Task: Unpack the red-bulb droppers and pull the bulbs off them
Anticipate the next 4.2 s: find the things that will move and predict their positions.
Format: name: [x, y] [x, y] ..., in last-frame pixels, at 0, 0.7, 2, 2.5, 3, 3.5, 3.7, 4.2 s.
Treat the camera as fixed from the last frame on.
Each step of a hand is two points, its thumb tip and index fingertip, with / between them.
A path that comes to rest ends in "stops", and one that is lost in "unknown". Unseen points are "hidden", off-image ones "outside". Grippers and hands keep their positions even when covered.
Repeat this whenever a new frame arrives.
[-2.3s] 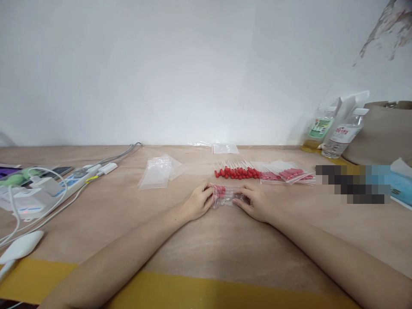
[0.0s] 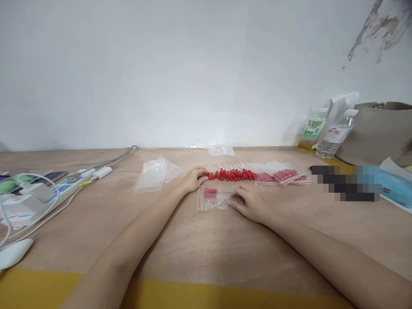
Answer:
bunch of red-bulb droppers: [216, 193] [216, 194] [206, 198] [185, 188] [206, 165] [210, 170] stops
left hand: [209, 178]/[210, 174] [205, 199]/[210, 196] [203, 201]/[208, 196] [180, 183]/[180, 182] [206, 168]/[211, 165] [218, 179]/[216, 164] [217, 181]/[216, 164] [205, 206]/[215, 194]
right hand: [231, 202]/[233, 200] [231, 203]/[227, 194] [230, 207]/[224, 196] [231, 207]/[224, 197] [230, 207]/[224, 197] [230, 207]/[224, 197] [230, 206]/[224, 197] [229, 208]/[222, 194]

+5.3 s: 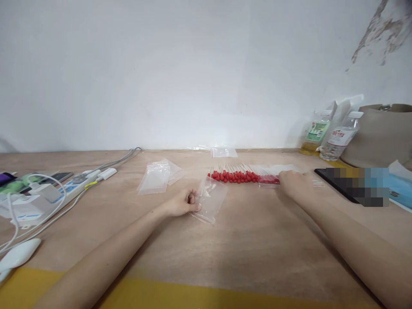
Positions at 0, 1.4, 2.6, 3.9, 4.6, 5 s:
clear zip bag: [210, 199] [156, 176] stops
left hand: [202, 208]/[198, 201] [216, 215]/[227, 204] [216, 214]/[218, 214] [210, 233]/[217, 201] [213, 229]/[215, 196] [215, 232]/[218, 199]

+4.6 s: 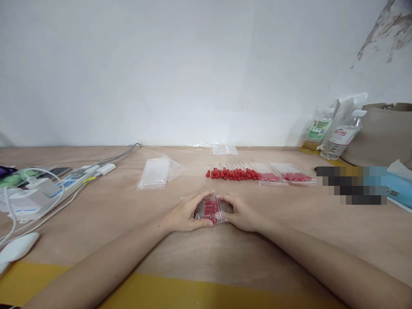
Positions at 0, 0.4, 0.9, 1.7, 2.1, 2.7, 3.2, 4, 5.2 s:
bunch of red-bulb droppers: [208, 207] [211, 208] [224, 198] [252, 163] [227, 160] [216, 168] [215, 171] stops
bunch of red-bulb droppers: [208, 218] [210, 219] [211, 216] [209, 216] [208, 215] [208, 215] [208, 215] [209, 215] [228, 204]
left hand: [212, 225]/[215, 193] [214, 229]/[218, 196] [214, 225]/[217, 196] [208, 201]/[215, 194] [219, 172]/[218, 167] [200, 170]/[198, 169] [207, 174]/[208, 168] [208, 218]/[216, 202] [203, 231]/[218, 214]
right hand: [217, 215]/[212, 201] [217, 220]/[215, 206] [229, 202]/[228, 195] [261, 162]/[262, 158] [229, 163]/[226, 159] [216, 171]/[212, 163] [224, 182]/[221, 176] [220, 216]/[213, 217] [235, 208]/[234, 201]

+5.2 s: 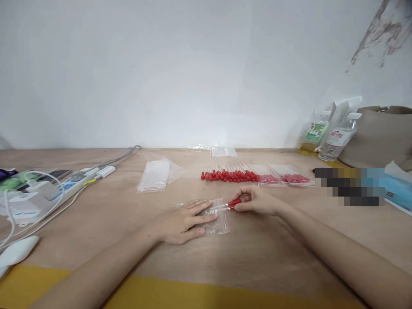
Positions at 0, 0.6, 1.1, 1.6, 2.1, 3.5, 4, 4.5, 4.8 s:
clear zip bag: [203, 218] [196, 220] [193, 223] [197, 227] [164, 183] [150, 182] stops
clear zip bag: [266, 176] [266, 176] [266, 176] [267, 174] [283, 165] [206, 211] [205, 215] stops
bunch of red-bulb droppers: [228, 206] [246, 158] [233, 172] [233, 174] [233, 174] hidden hidden hidden hidden
left hand: [203, 233]/[218, 216] [210, 221]/[216, 220] [209, 221]/[219, 213] [194, 214]/[193, 201] [159, 174]/[154, 170] [210, 221]/[214, 203] [217, 205]/[227, 205] [223, 206]/[227, 212] [225, 205]/[224, 212]
right hand: [235, 210]/[233, 203] [253, 157]/[254, 153] [235, 174]/[230, 171] [268, 183]/[265, 181] [286, 159]/[284, 161] [225, 206]/[225, 208] [226, 209]/[222, 211] [229, 207]/[226, 211] [233, 210]/[227, 216]

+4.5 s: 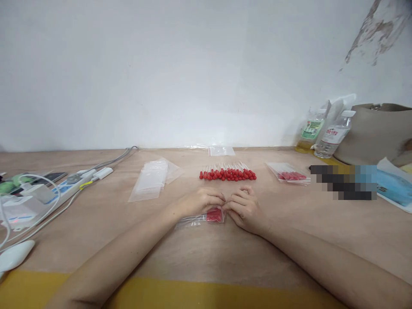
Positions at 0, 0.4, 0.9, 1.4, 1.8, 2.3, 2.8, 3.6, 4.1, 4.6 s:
bunch of red-bulb droppers: hidden hidden [208, 208] [211, 207] [212, 208] [221, 210] [240, 193] [211, 190] [196, 173] [194, 173]
left hand: [221, 205]/[226, 211] [223, 204]/[223, 211] [213, 198]/[220, 202] [208, 221]/[212, 196] [210, 221]/[213, 196] [210, 222]/[213, 199] [211, 222]/[213, 199] [212, 184]/[216, 187] [204, 169]/[201, 170] [202, 170]/[199, 171]
right hand: [228, 206]/[224, 210] [231, 208]/[226, 215] [230, 210]/[225, 213] [218, 214]/[217, 207] [217, 213]/[213, 205] [225, 218]/[221, 215] [244, 191]/[242, 188] [221, 207]/[213, 193] [232, 205]/[228, 198] [235, 199]/[229, 200]

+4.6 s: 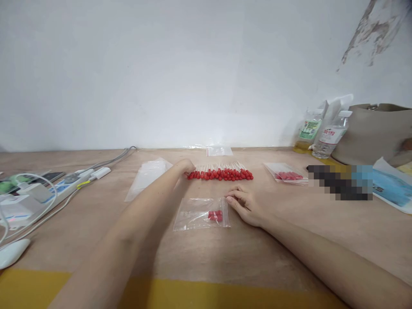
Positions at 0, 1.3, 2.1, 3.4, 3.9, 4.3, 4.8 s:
bunch of red-bulb droppers: [210, 216] [214, 215] [239, 173] hidden [197, 171] stops
left hand: [199, 170]/[196, 171] [206, 219]/[216, 205] [208, 240]/[220, 220] unknown
right hand: [230, 199]/[224, 200] [220, 222]/[222, 216] [251, 173]/[252, 169] [218, 220]/[214, 213] [218, 220]/[214, 213] [219, 220]/[211, 208] [241, 193]/[234, 187]

